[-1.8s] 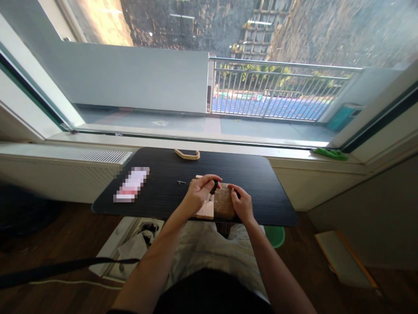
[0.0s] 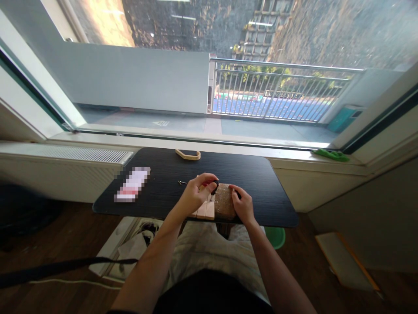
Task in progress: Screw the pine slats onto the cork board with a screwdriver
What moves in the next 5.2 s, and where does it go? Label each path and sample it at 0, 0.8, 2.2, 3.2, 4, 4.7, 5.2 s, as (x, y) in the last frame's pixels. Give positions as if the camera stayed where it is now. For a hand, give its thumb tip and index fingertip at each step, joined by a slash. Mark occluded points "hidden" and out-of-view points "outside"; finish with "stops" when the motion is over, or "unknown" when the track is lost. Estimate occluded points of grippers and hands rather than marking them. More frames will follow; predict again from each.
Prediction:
right hand: (234, 192)/(228, 187) (234, 192)/(228, 187) (231, 188)/(225, 185) (212, 189)/(207, 193) (213, 191)/(209, 188) (221, 189)/(214, 187) (222, 190)/(214, 186)

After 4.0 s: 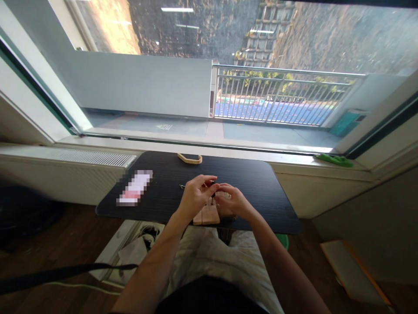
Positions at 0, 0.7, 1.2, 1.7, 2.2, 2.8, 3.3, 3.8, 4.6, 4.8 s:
right hand: (214, 195)/(210, 192) (222, 194)/(215, 191) stops

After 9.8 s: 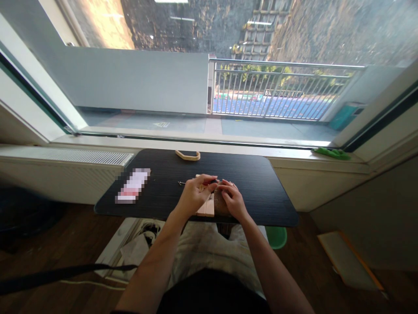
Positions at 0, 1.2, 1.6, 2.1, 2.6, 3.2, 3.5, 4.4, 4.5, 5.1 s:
left hand: (217, 184)/(217, 180) (217, 185)/(220, 180) (217, 187)/(217, 178) (217, 186)/(219, 180) (216, 183)/(220, 181) (216, 179)/(223, 181) (223, 179)/(225, 178) (216, 175)/(215, 181) (216, 176)/(215, 180) (231, 171)/(220, 183)

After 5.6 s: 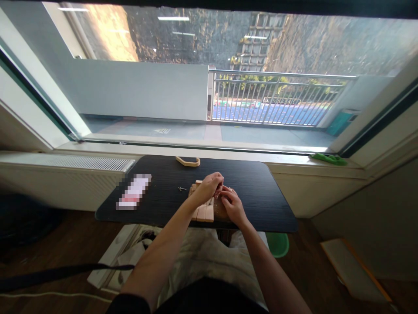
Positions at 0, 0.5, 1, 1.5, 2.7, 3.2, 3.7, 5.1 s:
left hand: (225, 177)/(221, 185) (221, 181)/(214, 187) (219, 183)/(217, 187) (221, 181)/(218, 187) (221, 180)/(212, 186) (217, 182)/(215, 189) (221, 185)/(221, 186) (221, 184)/(220, 182)

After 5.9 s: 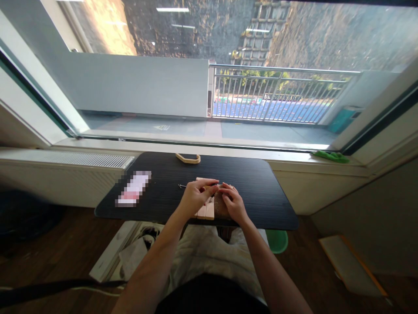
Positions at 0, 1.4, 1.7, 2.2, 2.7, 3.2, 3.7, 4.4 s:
small black screwdriver: (213, 189) (203, 192) (203, 199) (207, 197) (212, 183) (214, 179) (207, 182) (211, 186)
left hand: (218, 187)/(218, 183) (210, 189)/(208, 194) (207, 199)/(206, 198) (212, 198)/(209, 200) (215, 190)/(212, 185) (217, 186)/(215, 182) (216, 184)/(213, 182) (225, 181)/(222, 193)

